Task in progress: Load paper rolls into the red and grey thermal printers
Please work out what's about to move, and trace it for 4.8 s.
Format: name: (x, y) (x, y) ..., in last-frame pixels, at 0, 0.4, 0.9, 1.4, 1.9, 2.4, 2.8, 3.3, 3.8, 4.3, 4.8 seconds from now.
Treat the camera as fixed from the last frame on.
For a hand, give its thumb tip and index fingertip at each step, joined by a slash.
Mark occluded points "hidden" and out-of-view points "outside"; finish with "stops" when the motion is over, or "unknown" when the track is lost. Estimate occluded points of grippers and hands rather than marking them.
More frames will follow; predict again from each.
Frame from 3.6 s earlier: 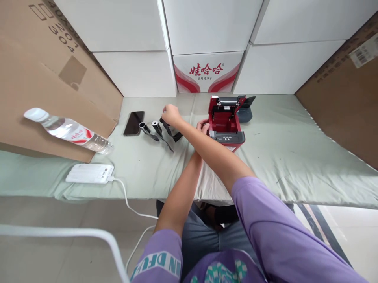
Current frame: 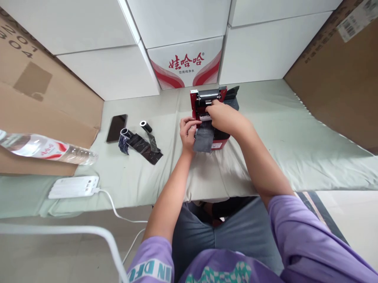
red thermal printer: (210, 128) (210, 128) (210, 128) (210, 128) (211, 130) (210, 126) (209, 128) (208, 128) (210, 129) (198, 111) (187, 107)
left hand: (194, 125)/(202, 125) (194, 124)/(202, 126) (194, 124)/(201, 128) (195, 125)/(203, 127) (200, 131)/(205, 136) (214, 145)/(211, 142) (193, 121)/(196, 114) (193, 123)/(192, 117) (192, 130)/(193, 124) (197, 127)/(181, 106) (187, 120)/(173, 108)
right hand: (215, 117)/(208, 117) (211, 118)/(205, 116) (207, 122)/(203, 121) (219, 83)/(212, 86) (216, 103)/(215, 103) (221, 120)/(216, 106) (222, 121)/(214, 110) (220, 121)/(218, 112) (210, 148)/(222, 116) (198, 134)/(210, 101) (189, 122)/(196, 103)

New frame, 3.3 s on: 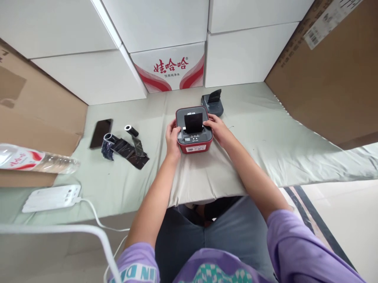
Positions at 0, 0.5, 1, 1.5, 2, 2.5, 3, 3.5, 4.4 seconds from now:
red thermal printer: (194, 130) (194, 131) (180, 114) (172, 110) stops
small grey thermal printer: (213, 105) (213, 105) (213, 105) (213, 105) (208, 107) (194, 146) (196, 151) stops
left hand: (178, 126)/(177, 120) (176, 133)/(178, 127) (180, 130)/(165, 110) (172, 123)/(158, 111) (181, 132)/(180, 134) (187, 131)/(185, 139) (188, 145)/(186, 143) (187, 144)/(185, 142) (192, 147)/(186, 141)
right hand: (204, 123)/(203, 114) (194, 150)/(205, 119) (182, 137)/(192, 104) (174, 125)/(181, 106) (204, 116)/(219, 101) (195, 160)/(208, 136) (192, 163)/(209, 132) (191, 164)/(212, 130) (193, 161)/(213, 129)

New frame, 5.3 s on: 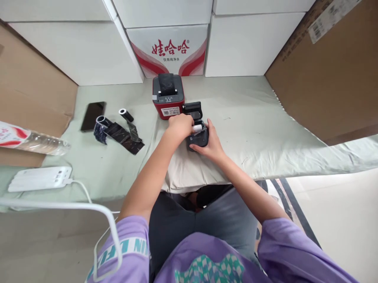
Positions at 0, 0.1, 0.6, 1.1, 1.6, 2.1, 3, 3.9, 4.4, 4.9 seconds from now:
small grey thermal printer: (198, 134) (197, 132) (196, 132) (196, 133) (195, 133) (197, 133) (197, 135) (197, 135) (196, 135) (207, 103)
white paper roll with dark grey tail: (197, 128) (197, 127) (92, 133) (90, 141) (88, 147) stops
paper roll with mottled blue-black tail: (103, 122) (103, 122) (103, 122) (103, 122) (81, 111) (186, 125) (196, 127) hidden hidden hidden
left hand: (191, 131)/(191, 129) (194, 130)/(193, 129) (102, 131)/(92, 129) unknown
right hand: (188, 147)/(207, 117) (189, 147)/(207, 117) (189, 146)/(207, 117) (189, 146)/(206, 117) (189, 146)/(204, 118) (189, 147)/(204, 117) (202, 131)/(209, 113) (197, 125)/(194, 115) (200, 136)/(203, 119) (196, 116)/(218, 93)

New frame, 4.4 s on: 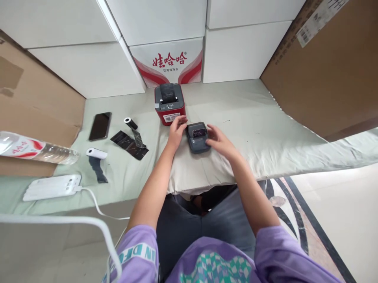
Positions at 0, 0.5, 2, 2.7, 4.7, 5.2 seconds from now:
red thermal printer: (169, 104) (169, 104) (183, 121) (182, 121) stops
small grey thermal printer: (198, 138) (206, 107) stops
paper roll with wide black tail: hidden hidden hidden (181, 109) hidden (111, 144)
left hand: (186, 125)/(186, 118) (172, 121)/(174, 119) (168, 122)/(167, 123) (171, 117)/(173, 120) unknown
right hand: (201, 139)/(203, 122) (196, 119)/(216, 98) (183, 138)/(196, 113) (183, 139)/(197, 111) stops

